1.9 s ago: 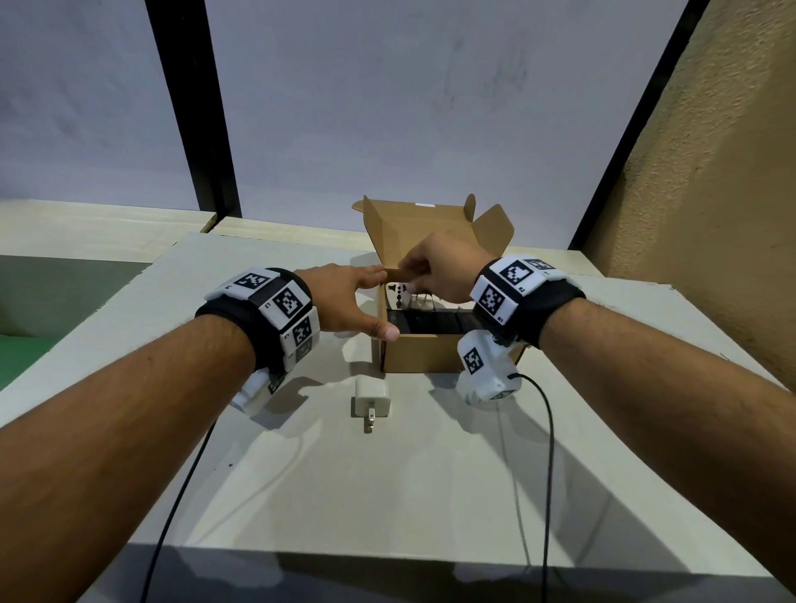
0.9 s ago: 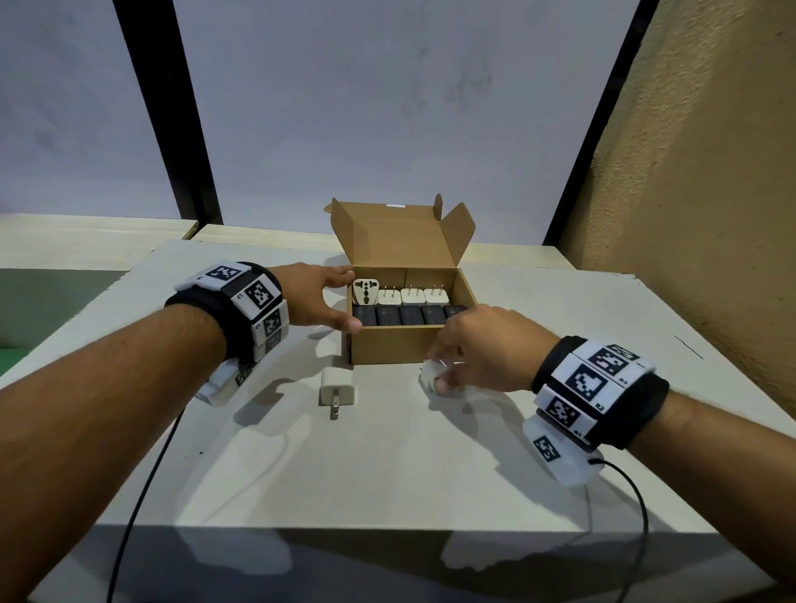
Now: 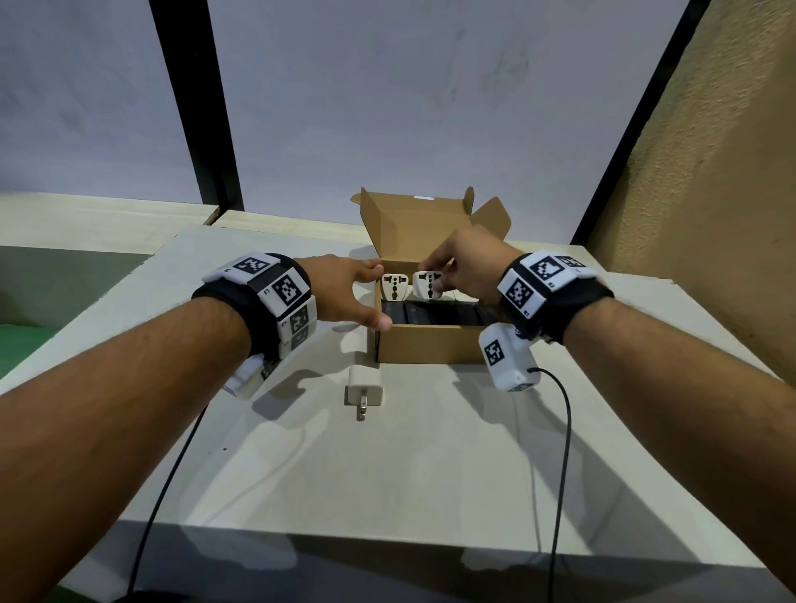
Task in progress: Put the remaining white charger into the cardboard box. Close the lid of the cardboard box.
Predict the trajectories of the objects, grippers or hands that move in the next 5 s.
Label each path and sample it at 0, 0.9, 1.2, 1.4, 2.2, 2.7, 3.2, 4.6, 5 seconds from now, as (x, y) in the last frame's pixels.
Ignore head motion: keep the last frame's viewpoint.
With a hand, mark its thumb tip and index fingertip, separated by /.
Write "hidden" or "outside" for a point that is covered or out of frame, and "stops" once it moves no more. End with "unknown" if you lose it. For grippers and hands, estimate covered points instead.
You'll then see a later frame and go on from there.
white plug adapter: (364, 387) (364, 387) (364, 387) (363, 391) (477, 263) (451, 269) (448, 289) stops
left hand: (395, 324)/(383, 267) (394, 324)/(383, 268) (393, 324)/(381, 267) (393, 326)/(381, 268) (393, 324)/(383, 268) (395, 324)/(385, 268) (398, 324)/(389, 268) (399, 327)/(388, 265) (360, 212)/(336, 197)
right hand: (437, 284)/(424, 267) (416, 285)/(411, 278) (393, 403)/(368, 383) (388, 410)/(349, 374) (464, 285)/(463, 257) (443, 282)/(437, 256) (452, 292)/(443, 277) (471, 303)/(467, 294) (502, 260)/(486, 260)

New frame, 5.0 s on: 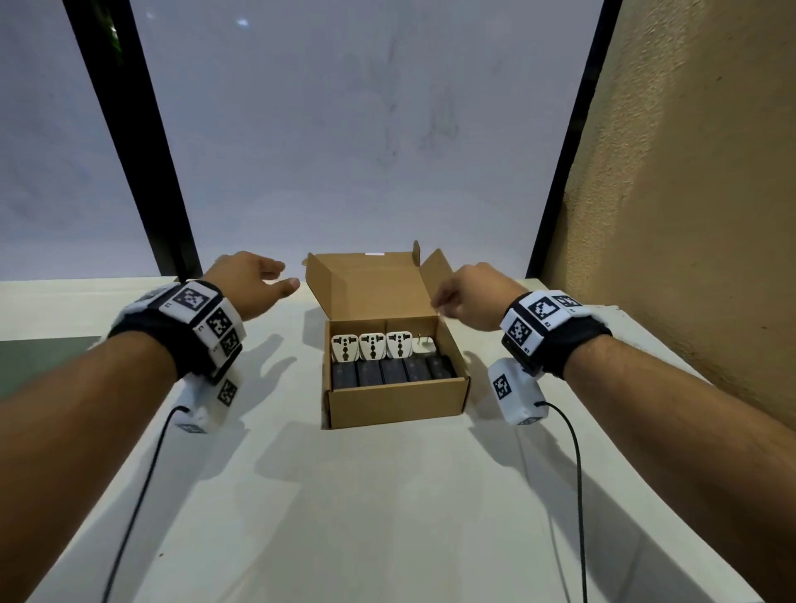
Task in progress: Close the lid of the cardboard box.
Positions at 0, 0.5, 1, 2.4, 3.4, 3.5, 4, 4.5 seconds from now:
brown cardboard storage box: (391, 361) (391, 327) (394, 334) (393, 374) (392, 383) (393, 385) (393, 388) (397, 392)
left hand: (302, 280)/(281, 266) (327, 237)/(317, 250) (340, 278)/(333, 280) (349, 335)/(348, 347) (356, 381)/(348, 348) (356, 386)/(347, 351) (348, 381)/(333, 375) (362, 434)/(326, 404)
right hand: (446, 310)/(431, 311) (457, 214)/(437, 249) (483, 236)/(441, 261) (440, 338)/(435, 336) (430, 352)/(444, 347) (430, 353)/(445, 346) (457, 370)/(465, 390) (461, 375)/(460, 395)

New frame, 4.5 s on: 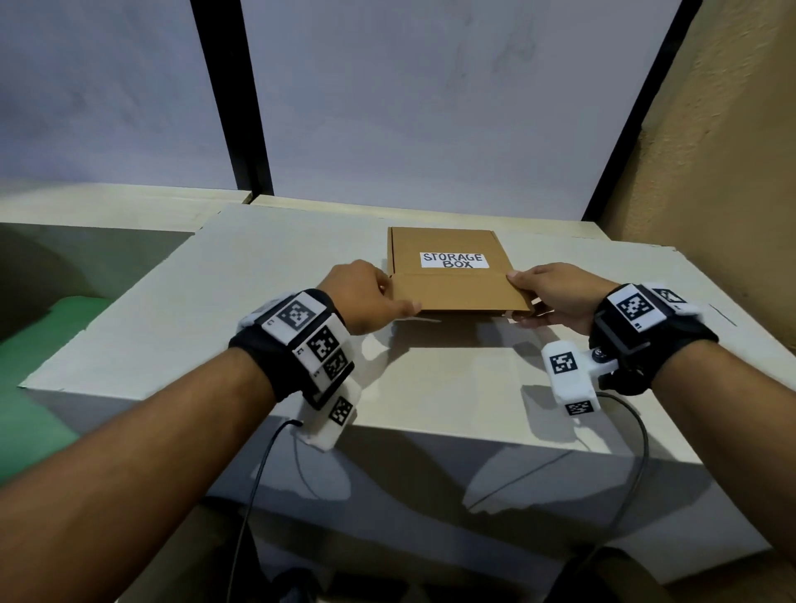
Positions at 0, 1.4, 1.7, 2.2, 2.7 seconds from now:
left hand: (420, 303)/(390, 284) (410, 305)/(394, 309) (408, 308)/(396, 312) (403, 317)/(385, 265) (406, 320)/(400, 260)
right hand: (508, 274)/(504, 294) (504, 279)/(510, 298) (504, 279)/(513, 296) (501, 288)/(511, 292) (500, 312)/(502, 261)

